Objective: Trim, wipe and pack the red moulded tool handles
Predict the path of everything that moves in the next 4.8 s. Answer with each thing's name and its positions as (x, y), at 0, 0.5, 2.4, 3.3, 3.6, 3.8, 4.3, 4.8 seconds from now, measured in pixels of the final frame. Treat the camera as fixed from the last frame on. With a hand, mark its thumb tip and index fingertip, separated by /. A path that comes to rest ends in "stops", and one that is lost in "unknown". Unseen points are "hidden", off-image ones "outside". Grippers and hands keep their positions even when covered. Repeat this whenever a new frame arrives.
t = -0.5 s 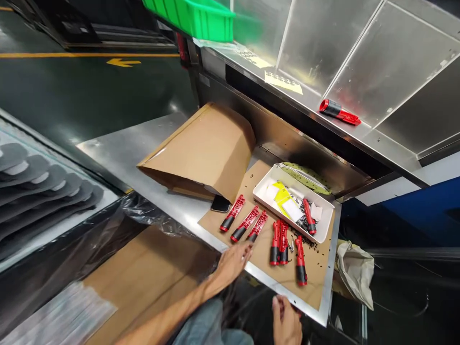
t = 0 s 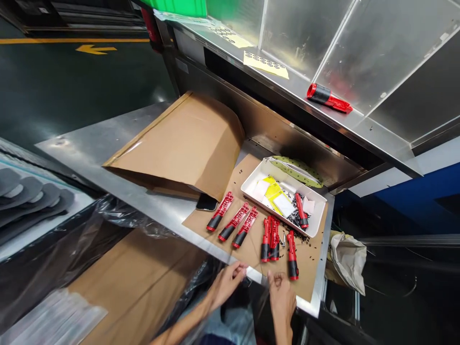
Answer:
red tool handle with black grip: (265, 241) (265, 241) (260, 244) (260, 241) (264, 246) (265, 247) (264, 256) (264, 241)
left hand: (246, 271)/(248, 271) (276, 263)/(273, 260) (266, 250)/(264, 244) (272, 248)/(270, 230) (279, 257)/(279, 236) (279, 258)/(280, 238) (284, 267)/(282, 244) (271, 241)/(274, 233)
right hand: (272, 270)/(274, 279) (294, 269)/(295, 266) (280, 259)/(287, 253) (281, 268)/(278, 264) (285, 265)/(281, 262) (285, 264)/(279, 260) (283, 264)/(280, 267) (298, 274)/(291, 288)

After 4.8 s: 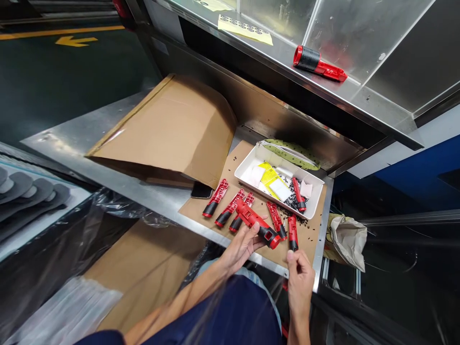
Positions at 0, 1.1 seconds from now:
red tool handle with black grip: (257, 224) (235, 227)
left hand: (260, 222)/(267, 216) (232, 227)/(238, 215)
right hand: (289, 253)/(284, 266) (282, 226)/(284, 229)

